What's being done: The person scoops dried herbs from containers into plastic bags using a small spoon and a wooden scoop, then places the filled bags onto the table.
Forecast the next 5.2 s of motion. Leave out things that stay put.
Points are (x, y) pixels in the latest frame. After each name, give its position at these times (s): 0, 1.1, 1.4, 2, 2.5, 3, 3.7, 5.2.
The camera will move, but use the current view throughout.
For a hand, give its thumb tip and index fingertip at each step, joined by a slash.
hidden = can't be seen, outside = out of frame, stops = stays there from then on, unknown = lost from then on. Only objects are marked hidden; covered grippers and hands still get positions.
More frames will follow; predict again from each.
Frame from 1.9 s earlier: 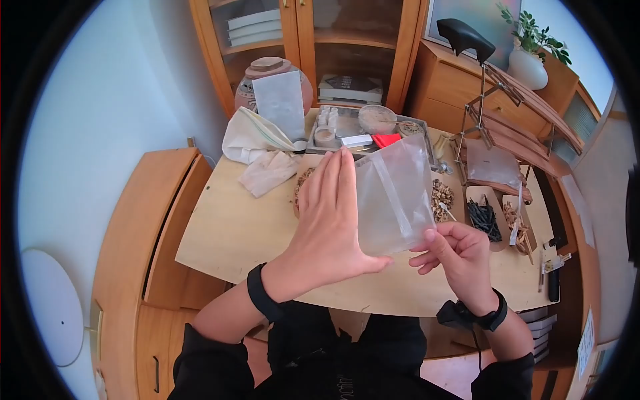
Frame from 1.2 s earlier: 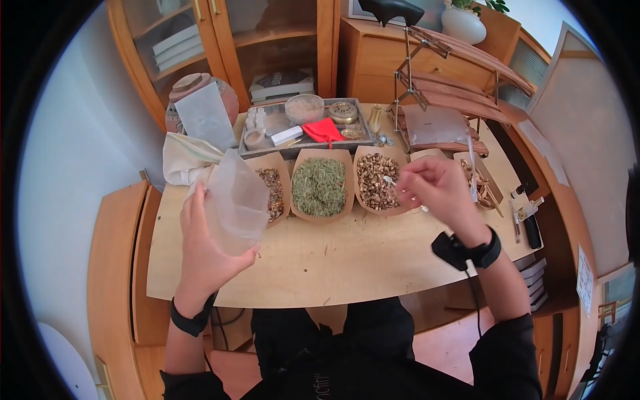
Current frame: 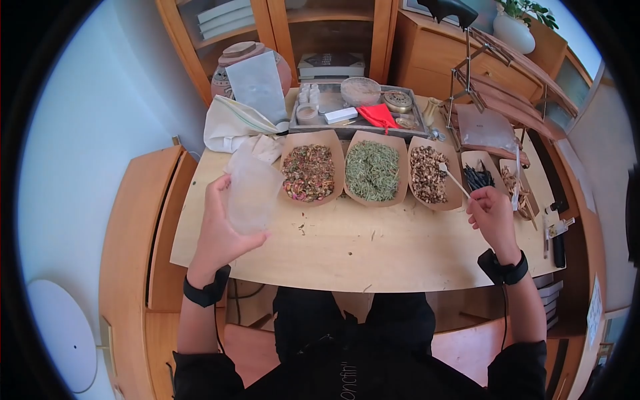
translucent plastic bag: (253, 190) (270, 180) (264, 177) (256, 176) (253, 181) (261, 176) (284, 167) (264, 178)
small long-handled spoon: (456, 182) (338, 191) (334, 193) (331, 192) (331, 186) (335, 180) (318, 177) (335, 176)
left hand: (266, 234)/(231, 176) (273, 216)/(272, 165) (269, 217)/(258, 163) (258, 218)/(241, 157) (255, 223)/(238, 162) (262, 218)/(244, 156) (287, 216)/(267, 143) (266, 222)/(246, 159)
right hand: (471, 201)/(471, 199) (343, 185)/(346, 199) (346, 195)/(343, 200) (345, 197)/(342, 200) (349, 197)/(346, 200) (356, 193)/(353, 194) (355, 197)/(356, 190) (356, 186)/(354, 188)

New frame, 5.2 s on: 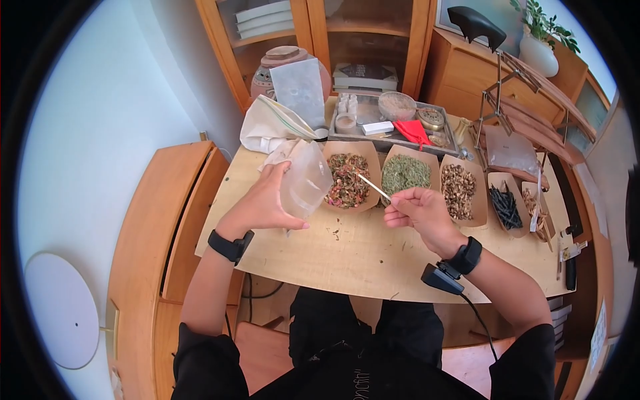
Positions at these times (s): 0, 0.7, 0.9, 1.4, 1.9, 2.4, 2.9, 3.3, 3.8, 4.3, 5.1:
small long-handled spoon: (372, 186) (384, 194) (378, 202) (367, 195) (368, 190) (356, 176) (366, 199) (365, 195) (363, 190) (354, 180) (362, 198)
right hand: (394, 198)/(391, 199) (406, 200)/(405, 205) (396, 206)/(394, 209) (385, 202)/(382, 205) (389, 201)/(386, 204) (385, 199)/(383, 200) (383, 207)/(380, 210) (382, 204)/(379, 207) (385, 203)/(382, 206) (381, 204)/(378, 205) (380, 206)/(376, 209)

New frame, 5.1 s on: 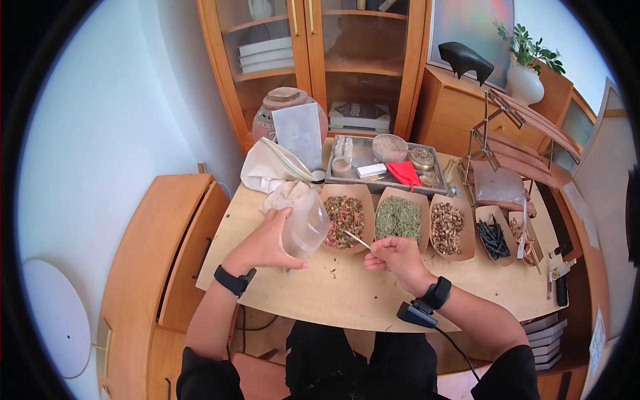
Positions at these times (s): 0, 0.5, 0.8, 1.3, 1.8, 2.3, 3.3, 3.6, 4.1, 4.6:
small long-handled spoon: (357, 239) (360, 231) (352, 227) (370, 243) (359, 238) (360, 229) (356, 243) (357, 240) (357, 229) (375, 243)
right hand: (374, 246)/(370, 248) (379, 242)/(375, 243) (377, 240)/(373, 241) (385, 249)/(384, 251) (373, 244)/(370, 247) (381, 242)/(376, 244) (372, 250)/(367, 252) (375, 249)/(370, 252) (380, 238)/(375, 241) (393, 246)/(390, 249)

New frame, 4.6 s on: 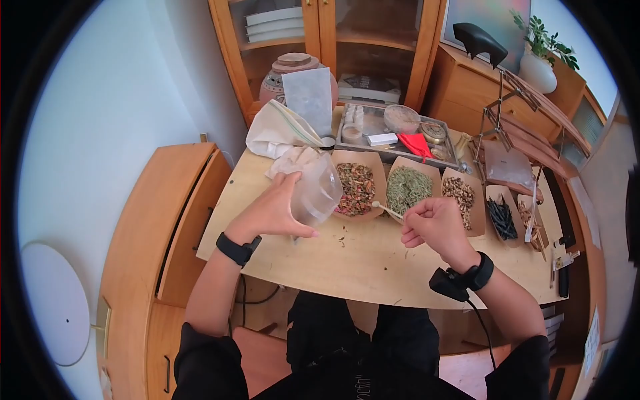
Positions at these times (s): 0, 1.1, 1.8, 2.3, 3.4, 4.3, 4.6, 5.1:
small long-handled spoon: (389, 211) (370, 193) (367, 207) (372, 200) (365, 209) (369, 192) (377, 191) (368, 207)
right hand: (407, 215)/(404, 218) (394, 208)/(390, 208) (384, 213)/(381, 216) (392, 211)/(387, 213) (382, 214)/(378, 217) (393, 205)/(388, 206) (396, 208)/(392, 209) (382, 213)/(380, 217)

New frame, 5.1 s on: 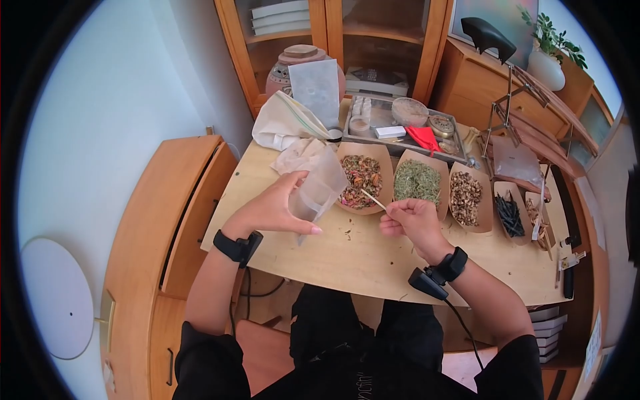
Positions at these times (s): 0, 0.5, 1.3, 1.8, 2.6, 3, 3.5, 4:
small long-handled spoon: (375, 200) (376, 195) (388, 207) (375, 197) (372, 182) (376, 202) (372, 197) (370, 187)
right hand: (389, 206)/(387, 210) (394, 206)/(389, 209) (405, 209)/(403, 212) (393, 207)/(388, 209) (395, 208)/(390, 208) (392, 212)/(390, 214) (391, 207)/(386, 209) (397, 201)/(391, 203)

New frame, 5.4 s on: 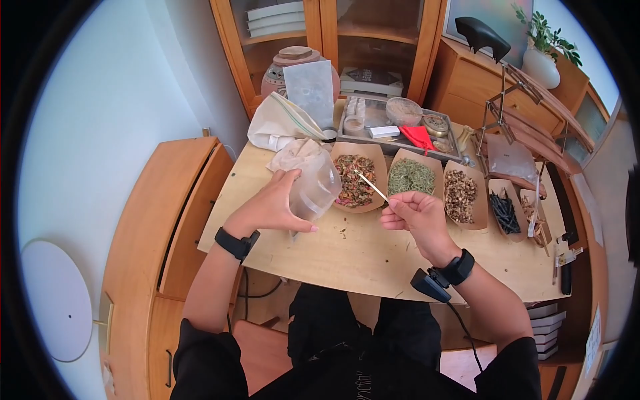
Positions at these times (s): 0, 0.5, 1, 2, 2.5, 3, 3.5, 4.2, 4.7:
small long-handled spoon: (373, 187) (379, 203) (365, 197) (363, 186) (367, 198) (368, 194) (357, 188) (363, 199) (369, 191)
right hand: (394, 198)/(389, 201) (397, 208)/(396, 212) (381, 203)/(377, 206) (390, 208)/(387, 208) (382, 206)/(379, 209) (385, 205)/(381, 207) (386, 208)/(383, 209) (378, 206)/(375, 210) (389, 203)/(384, 206)

